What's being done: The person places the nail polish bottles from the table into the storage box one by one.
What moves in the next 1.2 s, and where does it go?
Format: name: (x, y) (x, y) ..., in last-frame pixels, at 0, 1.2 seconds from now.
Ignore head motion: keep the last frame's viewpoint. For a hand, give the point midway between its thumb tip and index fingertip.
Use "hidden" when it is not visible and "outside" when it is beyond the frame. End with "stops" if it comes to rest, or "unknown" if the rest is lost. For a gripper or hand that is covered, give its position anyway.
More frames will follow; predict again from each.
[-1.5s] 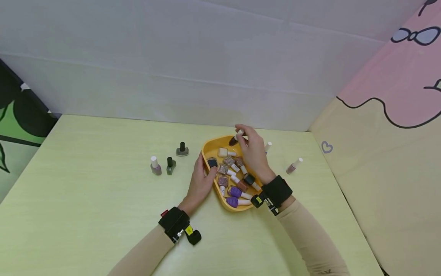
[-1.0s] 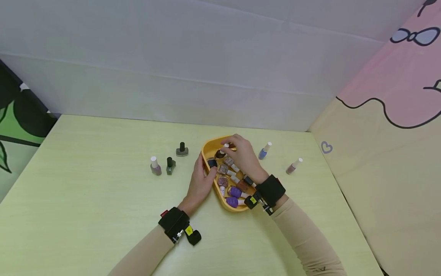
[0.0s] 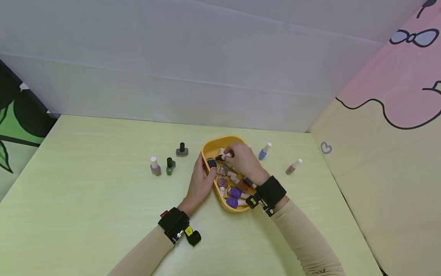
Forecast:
right hand: (218, 156) (214, 174)

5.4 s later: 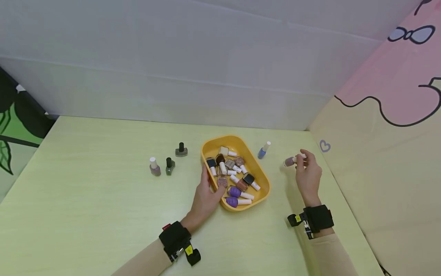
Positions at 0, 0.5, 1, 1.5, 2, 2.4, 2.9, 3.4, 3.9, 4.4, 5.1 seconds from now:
mauve nail polish bottle with white cap: (294, 159) (293, 149) (285, 140) (267, 135) (245, 138) (235, 147) (232, 151) (232, 155) (233, 159) stops
right hand: (293, 153) (294, 142) (285, 133) (267, 127) (242, 132) (230, 141) (229, 146) (230, 153) (231, 162) stops

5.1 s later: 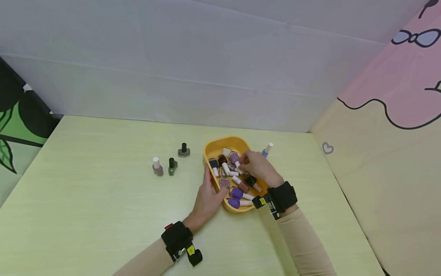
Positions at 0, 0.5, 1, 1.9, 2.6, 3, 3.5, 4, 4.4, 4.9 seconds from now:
right hand: (233, 165) (237, 152) (252, 143) (257, 147) (259, 145) (261, 146) (265, 147) (267, 145) (269, 143) (268, 140)

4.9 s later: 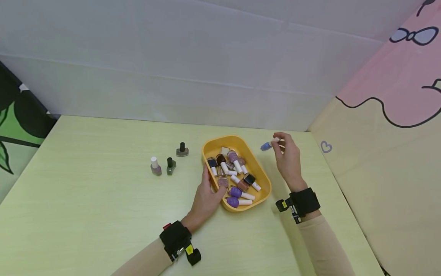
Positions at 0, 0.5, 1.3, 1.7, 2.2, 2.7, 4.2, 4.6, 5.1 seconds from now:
blue nail polish bottle with white cap: (269, 144) (261, 147) (240, 163) (234, 175) (233, 185) (232, 189) hidden (234, 193) (234, 193)
right hand: (267, 139) (258, 142) (234, 160) (226, 169) (222, 176) (219, 178) (215, 186) (222, 178) (244, 162)

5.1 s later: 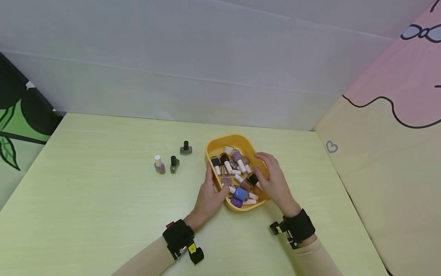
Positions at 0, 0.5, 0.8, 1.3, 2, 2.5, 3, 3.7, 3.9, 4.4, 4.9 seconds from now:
left hand: (214, 171) (213, 171) (214, 171) (213, 171) (214, 170) (210, 168) (194, 166) (156, 156) (155, 158) stops

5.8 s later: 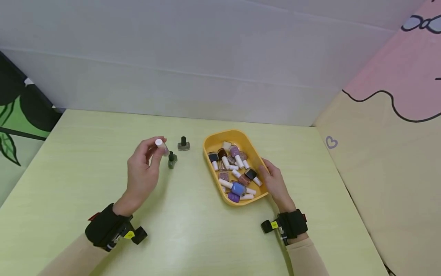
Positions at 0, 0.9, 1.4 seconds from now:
pale lilac nail polish bottle with white cap: (163, 147) (211, 156) (231, 167)
left hand: (159, 144) (207, 155) (224, 164)

